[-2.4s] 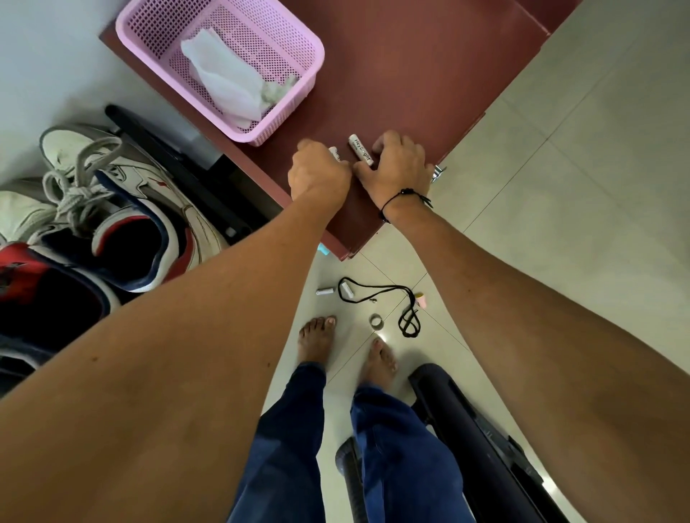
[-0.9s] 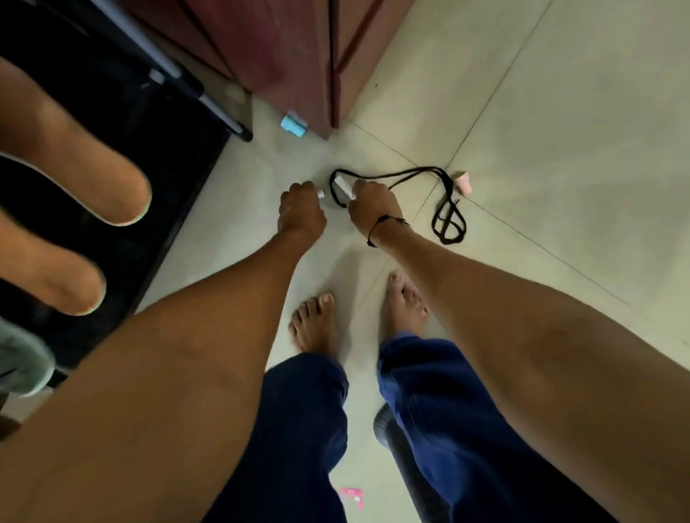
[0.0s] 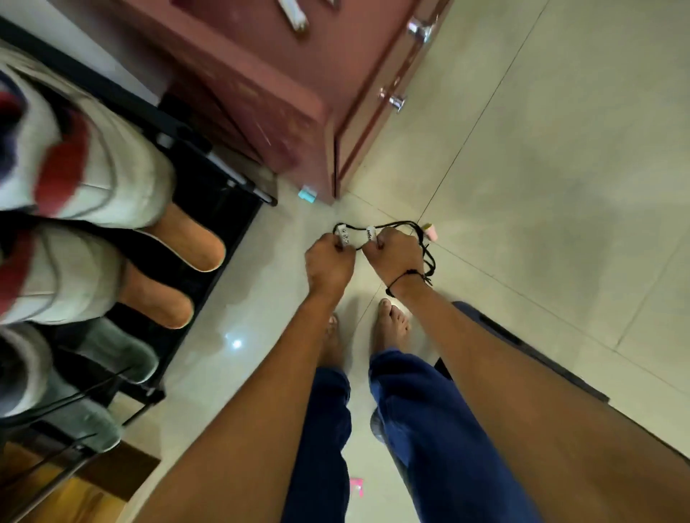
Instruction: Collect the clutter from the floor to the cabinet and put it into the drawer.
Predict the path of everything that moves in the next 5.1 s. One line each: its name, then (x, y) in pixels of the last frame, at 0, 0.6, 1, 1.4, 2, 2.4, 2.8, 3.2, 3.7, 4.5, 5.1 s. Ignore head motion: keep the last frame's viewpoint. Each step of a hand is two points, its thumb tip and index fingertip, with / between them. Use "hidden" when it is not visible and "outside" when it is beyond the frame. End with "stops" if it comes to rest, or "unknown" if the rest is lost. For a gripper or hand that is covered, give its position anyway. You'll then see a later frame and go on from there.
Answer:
white AA battery: (343, 235) outside hidden hidden hidden outside stops
white AA battery: (372, 234) outside outside outside stops
small brown tape roll: (386, 266) (386, 266) (386, 266) (386, 266) (386, 266) (386, 266) (386, 266) (392, 259) (401, 249) outside outside
small pink bottle: (430, 232) (430, 232) (430, 232) (430, 232) (430, 232) (430, 232) (430, 232) (430, 233) (430, 229) outside outside
left hand: (348, 245)/(346, 250) outside outside outside outside (420, 154)/(423, 160) (393, 262)/(390, 266) (395, 273)/(389, 254) (401, 256)/(397, 246) outside outside
right hand: (370, 238)/(378, 251) outside outside outside outside (449, 131)/(453, 128) (449, 250)/(450, 249) (430, 242)/(437, 234) (429, 228)/(431, 242) outside outside

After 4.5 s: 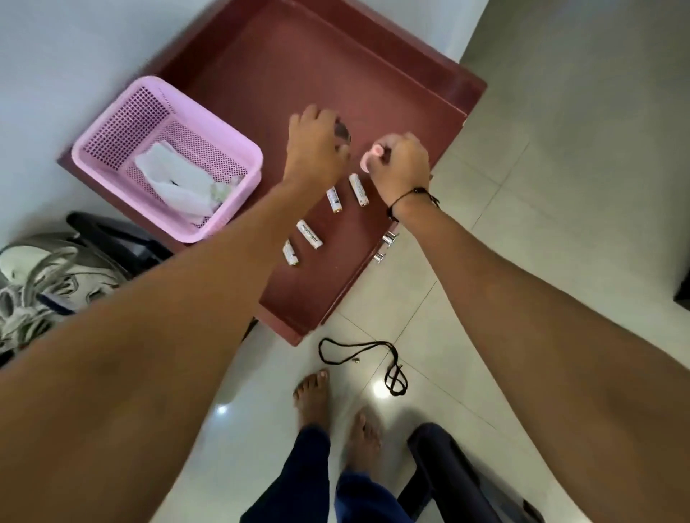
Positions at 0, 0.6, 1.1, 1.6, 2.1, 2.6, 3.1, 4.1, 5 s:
small brown tape roll: (341, 133) (332, 153) stops
small turquoise bottle: (300, 314) (300, 314) (300, 314) (300, 314) (300, 314) (306, 326) (316, 315) (390, 230) (354, 96)
black shoelace: (377, 355) (377, 355) (377, 355) (377, 355) (365, 351) (360, 360) (363, 362) (460, 246) (378, 128)
left hand: (337, 141)/(333, 118) (347, 159)/(333, 150) (349, 392)/(345, 381) (320, 378)/(315, 368) (309, 323)/(288, 311) (307, 335)/(285, 325) (313, 436)/(301, 430) (395, 238)/(394, 212) (349, 97)/(351, 89)
right hand: (377, 151)/(373, 153) (380, 183)/(385, 159) (395, 378)/(383, 363) (360, 379)/(362, 365) (376, 355)/(375, 337) (369, 359)/(367, 354) (371, 364)/(366, 354) (518, 187)/(483, 165) (391, 108)/(376, 101)

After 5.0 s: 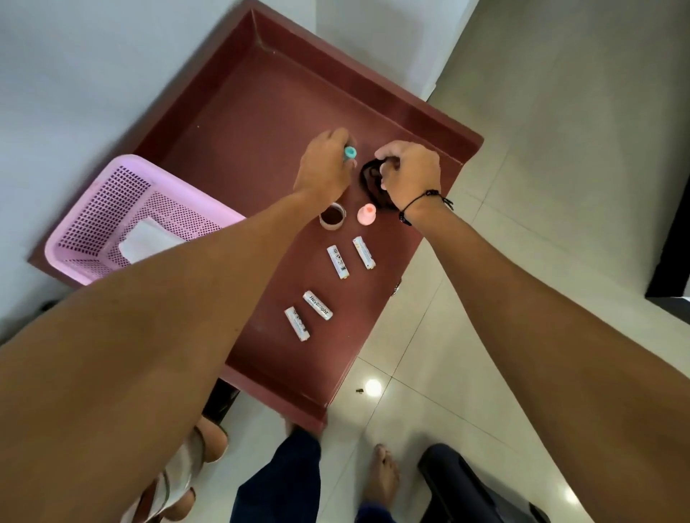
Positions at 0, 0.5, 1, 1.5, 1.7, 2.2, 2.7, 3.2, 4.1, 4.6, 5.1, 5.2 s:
small turquoise bottle: (350, 154) (341, 169) stops
black shoelace: (375, 182) (387, 180) hidden hidden hidden hidden (394, 180) stops
small metal screw: (360, 390) (360, 390) (360, 390) (360, 390) (360, 390) (379, 386) (416, 378) (403, 293) (398, 231) stops
left hand: (346, 156)/(346, 146) (355, 174)/(342, 141) (411, 433)/(399, 403) (361, 431)/(354, 414) (356, 415)/(352, 399) (347, 412)/(349, 397) (391, 434)/(402, 394) (359, 359)/(363, 314) (394, 291)/(388, 261) (397, 322)/(393, 301) (390, 316)/(382, 293) (393, 319)/(385, 294)
right hand: (389, 166)/(373, 157) (411, 205)/(397, 170) (434, 423)/(417, 393) (386, 419)/(380, 404) (369, 404)/(364, 392) (367, 399)/(367, 395) (417, 387)/(407, 379) (411, 295)/(400, 292) (408, 236)/(397, 212) (396, 296)/(401, 282) (383, 289)/(393, 277) (386, 290)/(396, 278)

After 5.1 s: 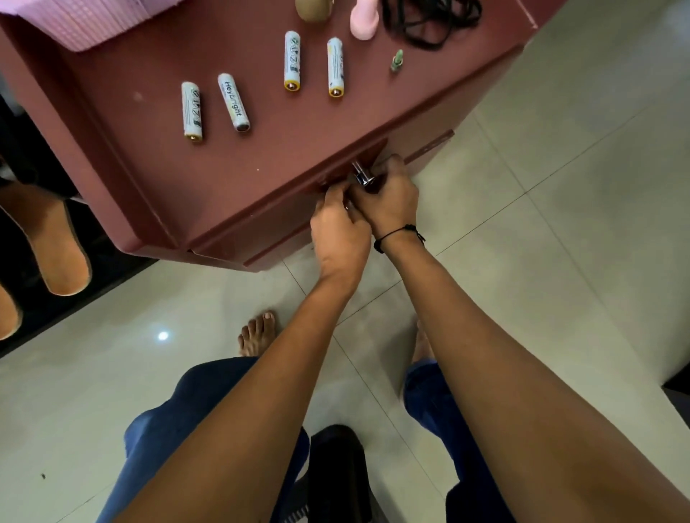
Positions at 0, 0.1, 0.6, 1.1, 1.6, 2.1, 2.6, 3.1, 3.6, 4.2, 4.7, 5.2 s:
red-brown cabinet drawer: (350, 167) (354, 172) (378, 218) (392, 236) (391, 232) (398, 248) (393, 236) (392, 236) (398, 235) (420, 280) (432, 293) (432, 293)
left hand: (343, 211)/(347, 182) (345, 217)/(351, 184) (393, 296)/(396, 256) (403, 337)/(413, 288) (382, 334)/(395, 287) (383, 300)/(389, 262) (386, 297)/(368, 290) (389, 303)/(368, 299) (374, 337)/(364, 329) (428, 407)/(411, 394) (392, 335)/(395, 316) (203, 93)/(167, 73)
right hand: (352, 180)/(373, 174) (355, 183)/(375, 176) (403, 249)/(421, 242) (414, 275)/(434, 258) (406, 271)/(432, 265) (460, 278)/(466, 255) (416, 276)/(390, 265) (419, 282)/(396, 275) (425, 300)/(402, 288) (470, 366)/(448, 345) (409, 319)/(403, 311) (252, 78)/(273, 79)

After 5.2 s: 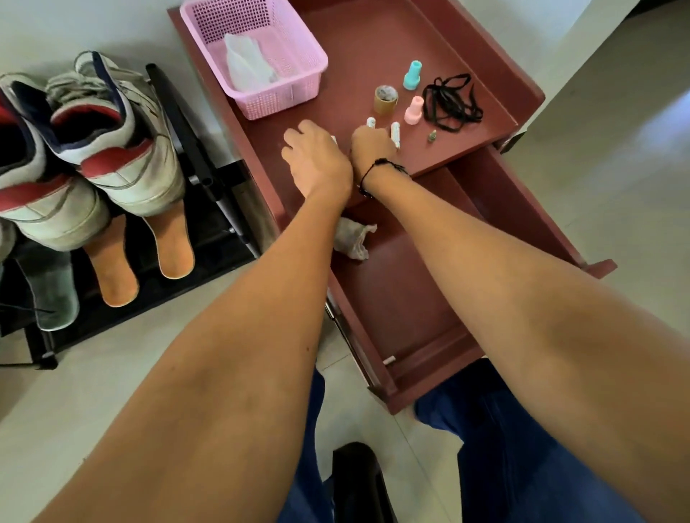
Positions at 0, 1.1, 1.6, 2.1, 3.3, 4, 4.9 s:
white AA battery: hidden (472, 270) (489, 267) (507, 264) stops
white AA battery: (334, 140) (494, 262) (503, 262) (513, 263) stops
white AA battery: (371, 124) (371, 124) (371, 124) (371, 124) (426, 271) hidden hidden
white AA battery: (396, 135) (396, 135) (396, 135) (396, 135) (456, 273) (471, 276) hidden
left hand: (327, 142)/(307, 131) (470, 267)/(474, 274) (488, 266)/(480, 272) (440, 179)/(430, 190) (424, 263)/(428, 279) (468, 289)/(453, 289) (492, 272)/(485, 271)
right hand: (353, 136)/(360, 140) (496, 258)/(512, 257) (521, 255)/(514, 252) (467, 176)/(472, 172) (454, 267)/(467, 275) (477, 274)/(481, 266) (513, 262)/(514, 252)

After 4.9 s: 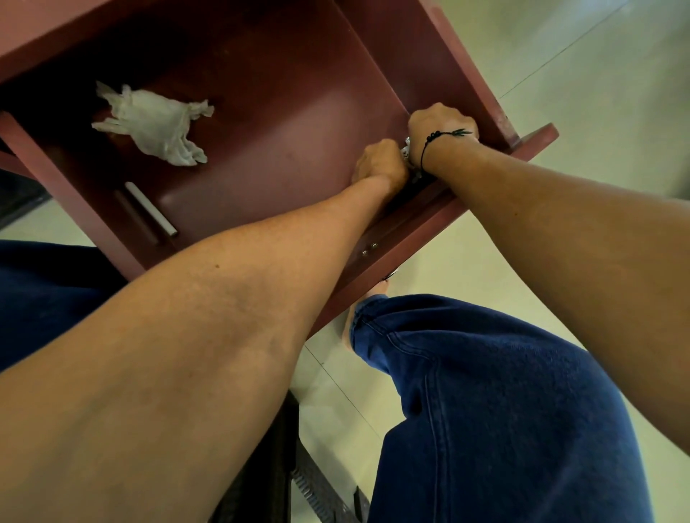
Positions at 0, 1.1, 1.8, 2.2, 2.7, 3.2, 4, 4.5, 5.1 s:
small pink bottle: outside outside outside outside (347, 48) (386, 178) (394, 179) stops
small turquoise bottle: outside outside outside outside (266, 1) (359, 197) (376, 193) stops
left hand: (397, 163)/(391, 164) outside/(221, 0) outside outside outside (361, 197)/(345, 184) (340, 162)/(324, 134) outside outside
right hand: (425, 144)/(428, 130) outside/(276, 13) outside outside (346, 26)/(346, 30) (385, 178)/(389, 158) (399, 139)/(393, 132) outside outside

